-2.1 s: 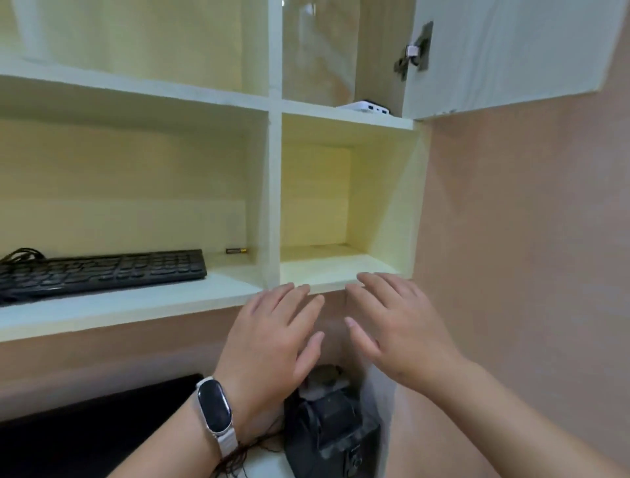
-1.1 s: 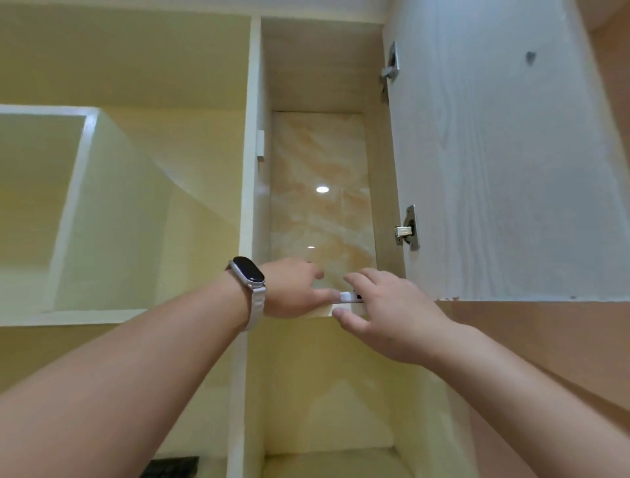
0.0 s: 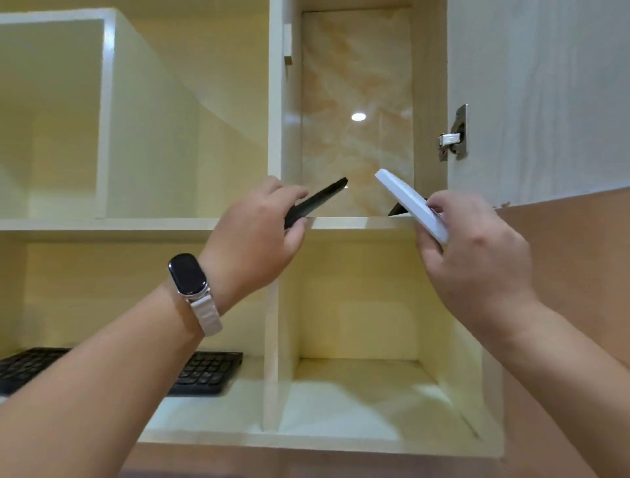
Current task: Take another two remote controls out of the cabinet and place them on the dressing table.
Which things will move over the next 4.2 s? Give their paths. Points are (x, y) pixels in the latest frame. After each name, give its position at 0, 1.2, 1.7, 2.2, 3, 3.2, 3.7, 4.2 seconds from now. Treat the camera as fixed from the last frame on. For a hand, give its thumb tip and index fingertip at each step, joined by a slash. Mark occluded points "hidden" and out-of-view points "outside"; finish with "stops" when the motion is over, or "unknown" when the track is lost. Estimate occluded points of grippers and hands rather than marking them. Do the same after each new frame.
slim black remote control: (311, 204) outside hidden hidden hidden hidden hidden hidden
white power bank: (413, 205) outside hidden hidden hidden hidden hidden hidden
left hand: (304, 214)/(306, 191) outside unknown
right hand: (427, 229)/(432, 211) outside unknown

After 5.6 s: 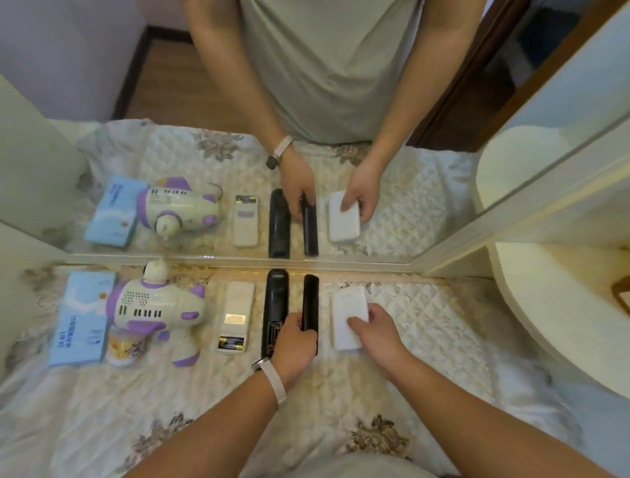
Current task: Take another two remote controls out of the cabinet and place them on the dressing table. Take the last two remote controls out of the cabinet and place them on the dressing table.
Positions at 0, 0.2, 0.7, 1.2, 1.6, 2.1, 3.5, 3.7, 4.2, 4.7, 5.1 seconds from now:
left hand: (311, 331)/(313, 320) (312, 331)/(314, 317) (320, 336)/(314, 324) (325, 400)/(307, 368) outside outside unknown
right hand: (353, 320)/(354, 311) (348, 319)/(349, 308) (365, 320)/(365, 305) (365, 357)/(347, 327) outside/(297, 456) outside unknown

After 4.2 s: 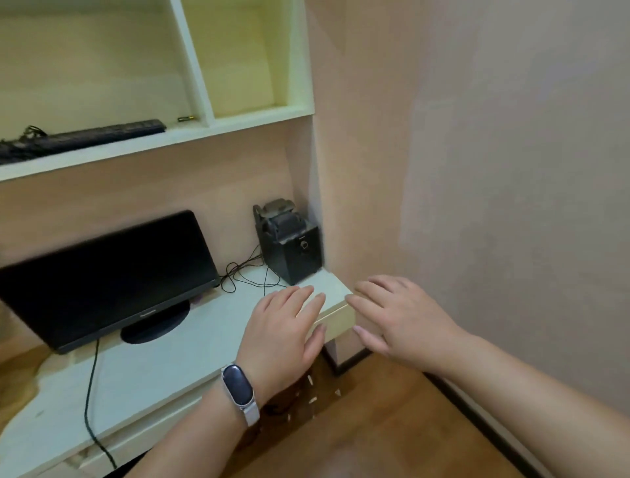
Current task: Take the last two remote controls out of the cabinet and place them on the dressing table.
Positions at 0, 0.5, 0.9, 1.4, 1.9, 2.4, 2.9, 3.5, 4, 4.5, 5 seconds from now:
white remote control with black label: hidden outside outside outside outside outside outside outside outside (220, 38) (271, 118)
black power bank: hidden outside outside outside outside outside outside outside outside (279, 50) (319, 123)
left hand: (322, 327)/(319, 301) (258, 216)/(258, 199) (247, 139)/(247, 122) (248, 13)/outside outside outside outside outside outside (237, 67)/(229, 71) (275, 133)/(275, 127)
right hand: (357, 328)/(354, 301) (279, 213)/(282, 197) (268, 133)/(270, 117) (272, 26)/(274, 14) outside outside outside outside (276, 4)/outside (280, 73)/(280, 59) (316, 145)/(315, 130)

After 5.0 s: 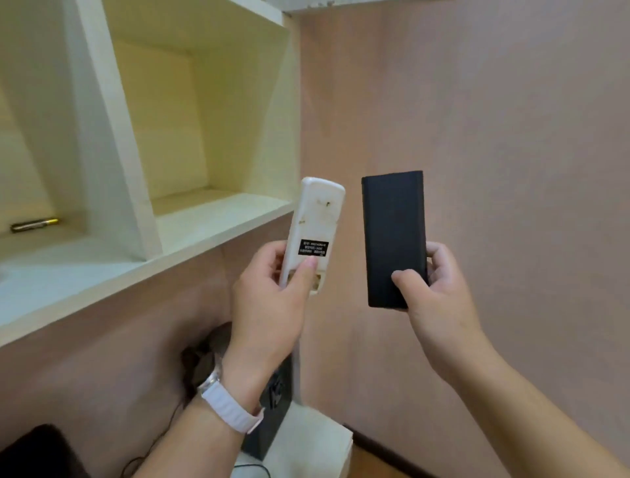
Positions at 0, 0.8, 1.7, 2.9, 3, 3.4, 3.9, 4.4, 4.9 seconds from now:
white remote control with black label: (313, 237) outside hidden hidden hidden hidden hidden hidden hidden

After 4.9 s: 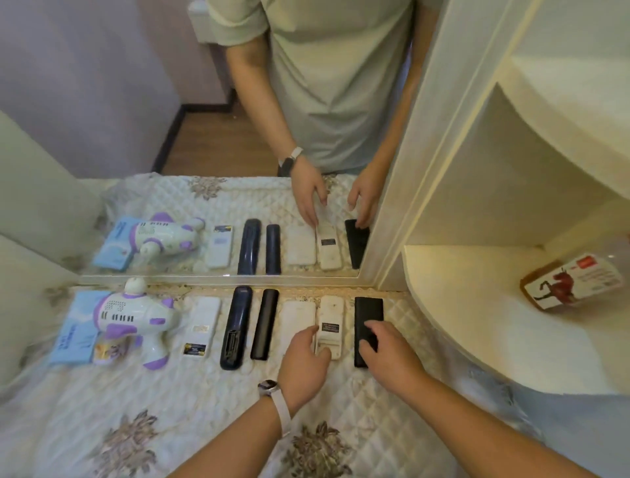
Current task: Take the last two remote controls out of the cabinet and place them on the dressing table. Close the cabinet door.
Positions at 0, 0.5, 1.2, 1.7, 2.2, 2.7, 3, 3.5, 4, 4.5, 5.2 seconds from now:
left hand: (330, 345)/(321, 325) (256, 405)/(238, 370) unknown
right hand: (361, 336)/(366, 318) (289, 357)/(275, 330) outside unknown

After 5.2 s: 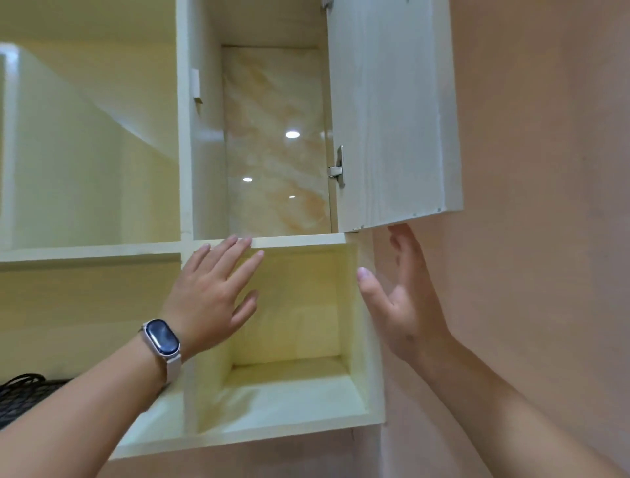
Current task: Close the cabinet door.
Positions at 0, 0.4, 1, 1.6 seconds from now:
white cabinet door: (392, 99) (386, 113) (272, 131) (260, 145)
left hand: (254, 294)/(256, 256) (238, 297)/(250, 263) (235, 294)/(246, 269) (233, 297)/(243, 269)
right hand: (361, 269)/(387, 219) (332, 257)/(363, 206) (278, 267)/(301, 212) (269, 272)/(272, 219)

